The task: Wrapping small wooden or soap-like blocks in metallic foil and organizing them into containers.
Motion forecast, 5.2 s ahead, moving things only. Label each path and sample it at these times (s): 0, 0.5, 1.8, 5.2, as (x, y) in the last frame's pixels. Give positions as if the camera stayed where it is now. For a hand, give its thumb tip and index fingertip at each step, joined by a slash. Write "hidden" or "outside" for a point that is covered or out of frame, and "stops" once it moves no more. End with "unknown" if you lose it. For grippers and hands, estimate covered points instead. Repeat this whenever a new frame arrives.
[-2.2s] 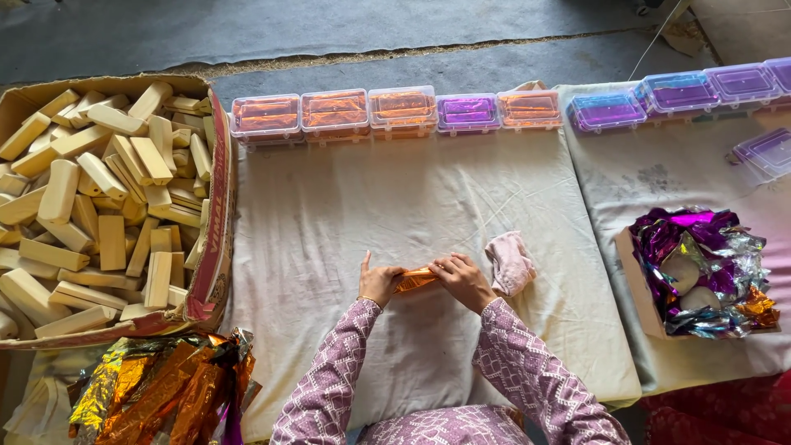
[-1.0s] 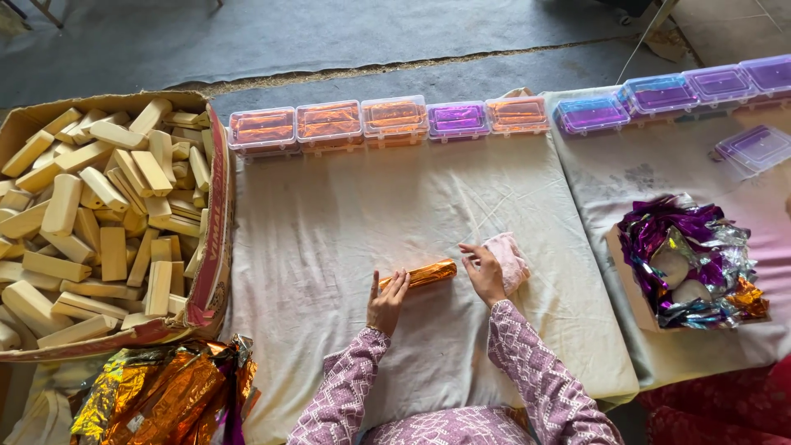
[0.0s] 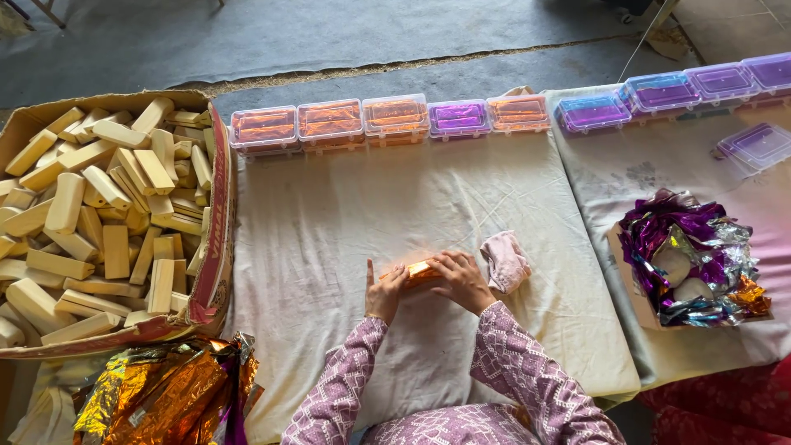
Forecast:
orange foil-wrapped block: (420, 271) (422, 278) (355, 245) (338, 244)
left hand: (400, 279)/(407, 268) (411, 282)/(408, 268) (362, 264)/(335, 254) (499, 437)/(508, 436)
right hand: (434, 287)/(431, 256) (441, 285)/(433, 262) (443, 296)/(454, 269) (469, 271)/(479, 246)

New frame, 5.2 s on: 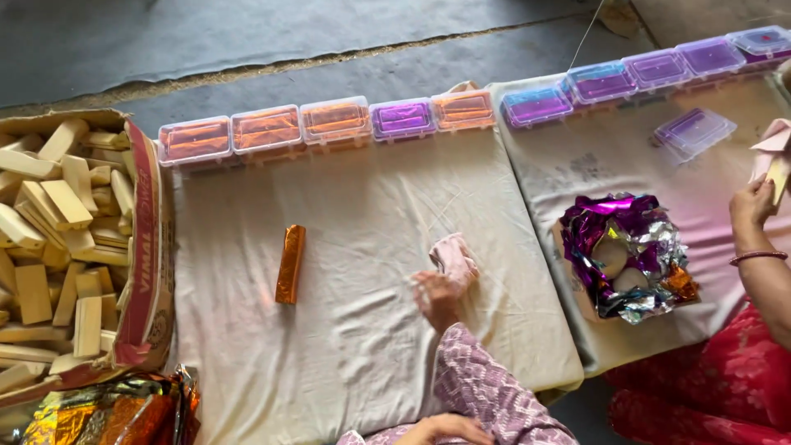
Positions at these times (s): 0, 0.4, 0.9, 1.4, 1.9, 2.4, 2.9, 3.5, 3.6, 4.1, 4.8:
pink cloth: (454, 262) (438, 270) (449, 270) (438, 288) (433, 297) (439, 297) (437, 305) (435, 306) (437, 306) (433, 304) (428, 292)
pale wooden block: hidden hidden hidden hidden hidden hidden hidden (137, 183) (127, 175) (84, 180) (384, 316)
left hand: outside (436, 420)/(431, 411) (393, 391)/(382, 354) (85, 345)/(63, 353) (150, 306)/(100, 309) (121, 215)/(97, 203) (149, 205)/(112, 197) (149, 200)/(112, 184) (134, 192)/(102, 179) (83, 209)/(54, 187) (365, 329)/(377, 303)
right hand: (430, 285)/(439, 259) (433, 292)/(437, 268) (448, 290)/(455, 269) (452, 305)/(451, 287) (442, 315)/(441, 298) (448, 320)/(449, 299) (447, 331)/(449, 310) (445, 332)/(446, 312) (448, 333)/(448, 313) (443, 334)/(446, 313) (442, 317)/(441, 295)

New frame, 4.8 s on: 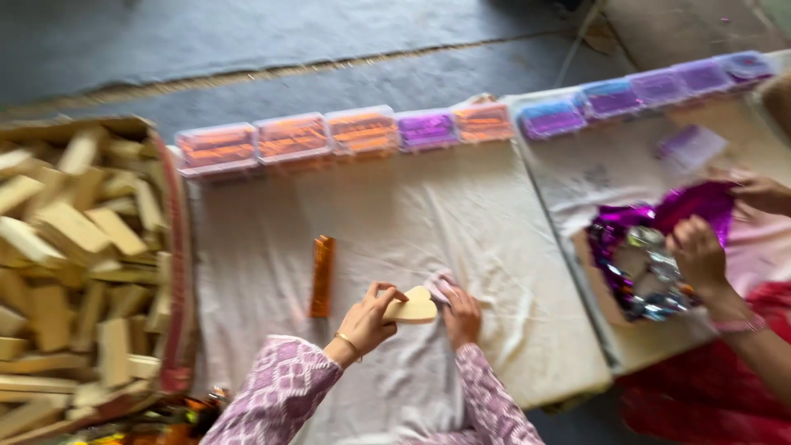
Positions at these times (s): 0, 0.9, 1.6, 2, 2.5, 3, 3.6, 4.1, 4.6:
pink cloth: (442, 284) (542, 309) (468, 320) (455, 307) (448, 302) (444, 301) (423, 321) (429, 321) (446, 302)
pale wooden block: (410, 311) (423, 306) (437, 320) (433, 314) (432, 309) (433, 309) (438, 305) (439, 307) (432, 309)
left hand: (391, 325)/(403, 299) (414, 332)/(399, 309) (425, 332)/(411, 318) (425, 330)/(411, 312) (422, 334)/(414, 310) stops
right hand: (451, 307)/(450, 286) (545, 317)/(546, 307) (474, 337)/(466, 319) (466, 326)/(456, 304) (456, 324)/(436, 302) (438, 316)/(441, 308) (439, 341)/(423, 321) (442, 338)/(424, 318) (449, 327)/(434, 306)

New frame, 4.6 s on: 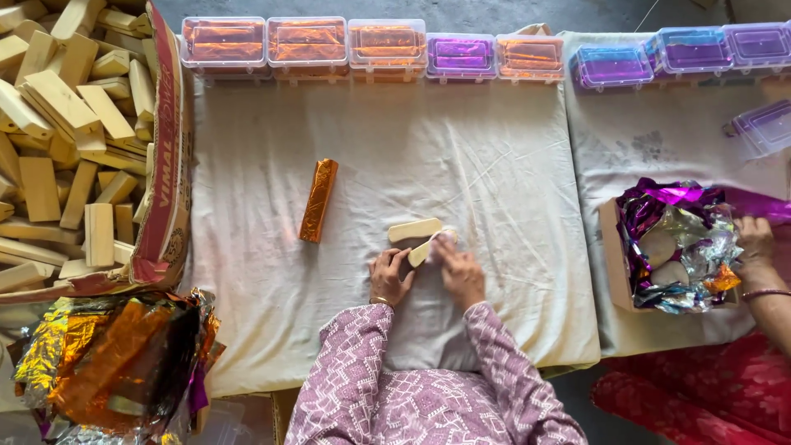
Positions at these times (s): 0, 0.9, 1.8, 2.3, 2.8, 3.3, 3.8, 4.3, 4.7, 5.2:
right hand: (442, 269)/(430, 245) (443, 273)/(432, 247) (443, 269)/(433, 246) (443, 269)/(432, 243) (455, 264)/(441, 240) (456, 264)/(445, 238) (444, 262)/(448, 234) (438, 271)/(430, 244) (452, 261)/(443, 236) (444, 265)/(436, 240)

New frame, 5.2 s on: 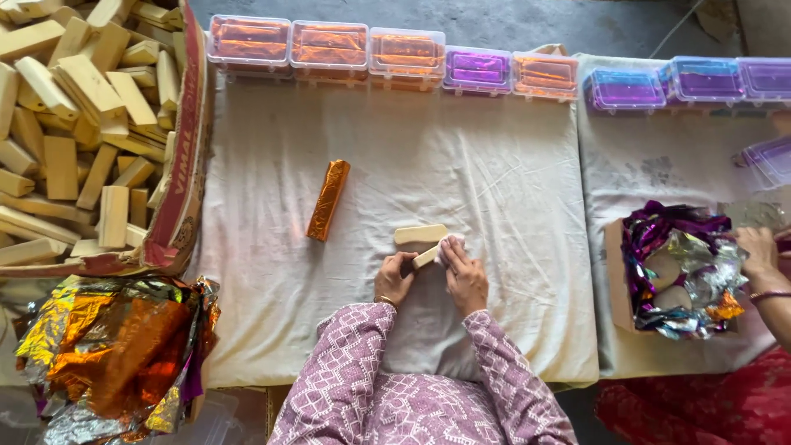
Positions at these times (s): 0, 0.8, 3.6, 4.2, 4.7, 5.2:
pink cloth: (450, 247) (433, 260) (457, 244) (449, 243) (420, 259) (425, 260)
pale wooden block: (429, 256) (446, 249) (432, 253) (432, 253) (439, 253) (440, 248)
right hand: (445, 271)/(440, 245) (439, 282)/(430, 254) (456, 269)/(455, 239) (447, 266)/(445, 236) (427, 278)/(421, 253) (428, 279)/(420, 255)

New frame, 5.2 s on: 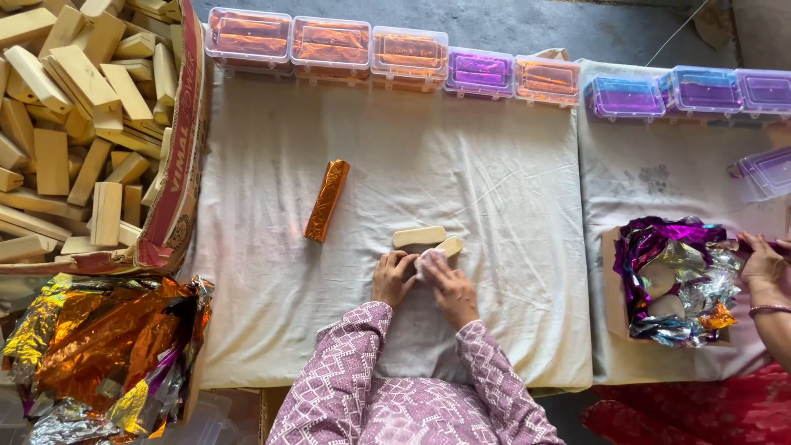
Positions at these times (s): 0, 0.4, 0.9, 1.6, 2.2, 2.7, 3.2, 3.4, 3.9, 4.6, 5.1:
pink cloth: (430, 262) (429, 264) (441, 257) (448, 248) (436, 257) (434, 255) (421, 257) (441, 246) (451, 245) (462, 239) (461, 246)
pale wooden block: (445, 250) (444, 251) (436, 256) (432, 258) (441, 250) (443, 248) (440, 246) (427, 250) (429, 250) (435, 253) (435, 256)
right hand: (434, 281)/(425, 257) (439, 281)/(426, 258) (443, 278)/(433, 254) (443, 270)/(437, 245) (440, 280)/(431, 254) (435, 276)/(431, 249) (430, 279)/(424, 249) (438, 272)/(429, 246) (448, 266)/(442, 241) (458, 261)/(458, 235) (455, 269)/(449, 243)

